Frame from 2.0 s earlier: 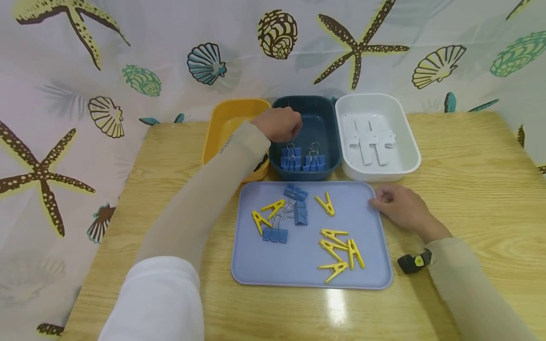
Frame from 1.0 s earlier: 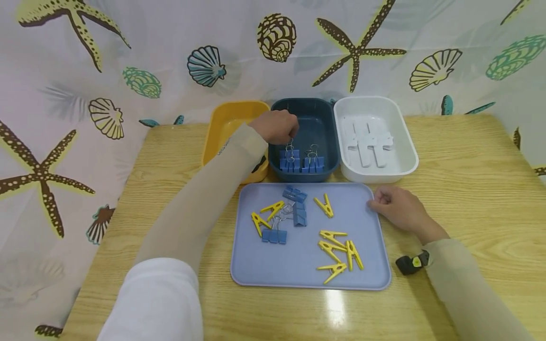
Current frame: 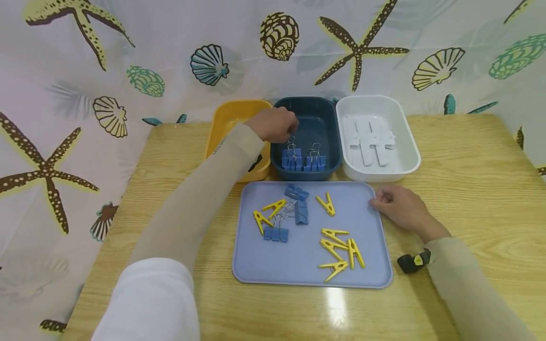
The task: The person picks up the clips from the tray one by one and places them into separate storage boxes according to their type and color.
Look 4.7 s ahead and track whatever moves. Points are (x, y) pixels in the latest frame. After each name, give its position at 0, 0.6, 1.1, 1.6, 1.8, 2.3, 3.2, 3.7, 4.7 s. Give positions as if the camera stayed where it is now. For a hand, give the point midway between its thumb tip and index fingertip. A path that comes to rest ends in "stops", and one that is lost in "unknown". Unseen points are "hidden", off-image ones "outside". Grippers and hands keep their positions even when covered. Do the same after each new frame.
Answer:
left hand: (292, 137) (291, 137) (290, 140) (290, 145) (291, 148) (289, 155) (282, 172) (279, 180) (278, 202)

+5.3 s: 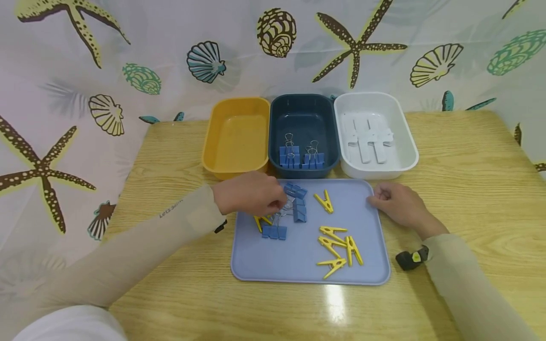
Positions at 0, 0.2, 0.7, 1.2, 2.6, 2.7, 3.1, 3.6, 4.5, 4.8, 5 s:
blue binder clip: (274, 231) (274, 231) (274, 231) (274, 231) (275, 229) (275, 228) (276, 223) (280, 217) (286, 205) (289, 200) (290, 198)
left hand: (278, 209) (277, 209) (278, 212) (278, 214) (283, 209) (283, 208) (285, 203) (288, 198) (291, 191) (294, 186) (295, 183)

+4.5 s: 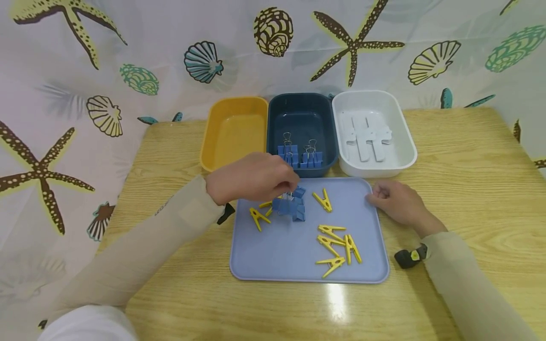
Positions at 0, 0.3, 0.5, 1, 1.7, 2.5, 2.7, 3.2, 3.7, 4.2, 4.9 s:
blue binder clip: (284, 205) (287, 200) (288, 197) (289, 190) (293, 184) (294, 176) (294, 173) (296, 168) (298, 163) (302, 160) (306, 156)
left hand: (289, 191) (292, 185) (293, 182) (292, 175) (295, 170) (297, 162) (298, 160) (299, 154) (301, 150) (304, 146) (307, 142)

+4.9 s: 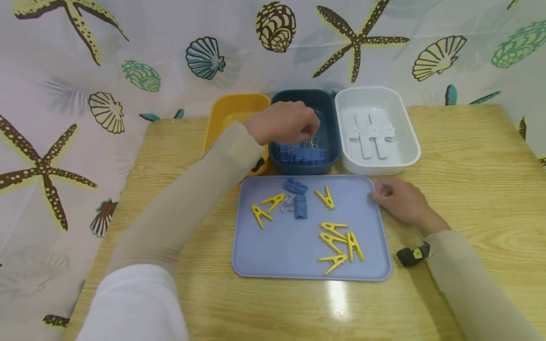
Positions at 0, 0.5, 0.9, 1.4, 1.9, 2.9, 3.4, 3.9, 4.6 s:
blue binder clip: (308, 153) (310, 151) (310, 150) (312, 144) (310, 139) (308, 129) (309, 133) (310, 141) (313, 145)
left hand: (310, 139) (310, 137) (311, 136) (313, 131) (311, 125) (307, 115) (308, 120) (312, 127) (316, 131)

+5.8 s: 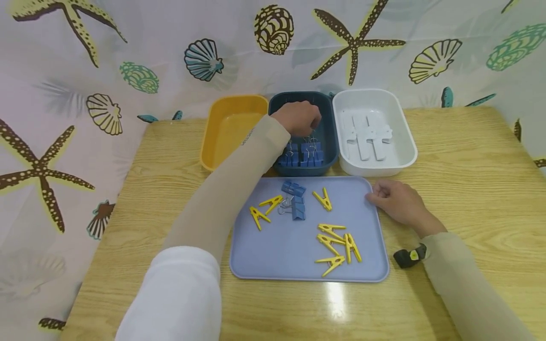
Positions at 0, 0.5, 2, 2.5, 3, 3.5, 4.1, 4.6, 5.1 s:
left hand: (313, 132) (308, 133) (305, 156) (299, 167) (296, 176) (290, 183) (290, 194) (289, 199) (290, 207)

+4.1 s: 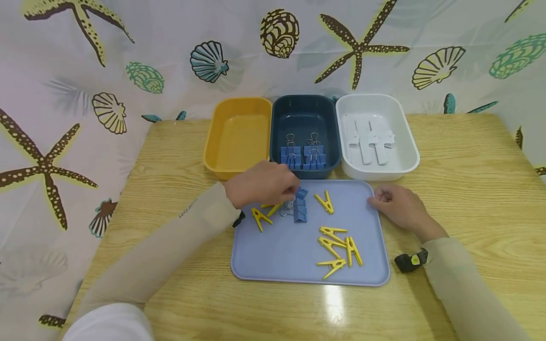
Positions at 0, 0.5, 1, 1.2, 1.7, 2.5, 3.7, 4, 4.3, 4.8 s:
blue binder clip: (299, 211) (299, 211) (300, 212) (300, 213) (302, 220) (295, 216) (304, 210) (301, 209) (303, 203) (295, 200)
left hand: (292, 196) (292, 201) (292, 209) (293, 210) (296, 210) (302, 207) (305, 199) (303, 196) (304, 191) (298, 187)

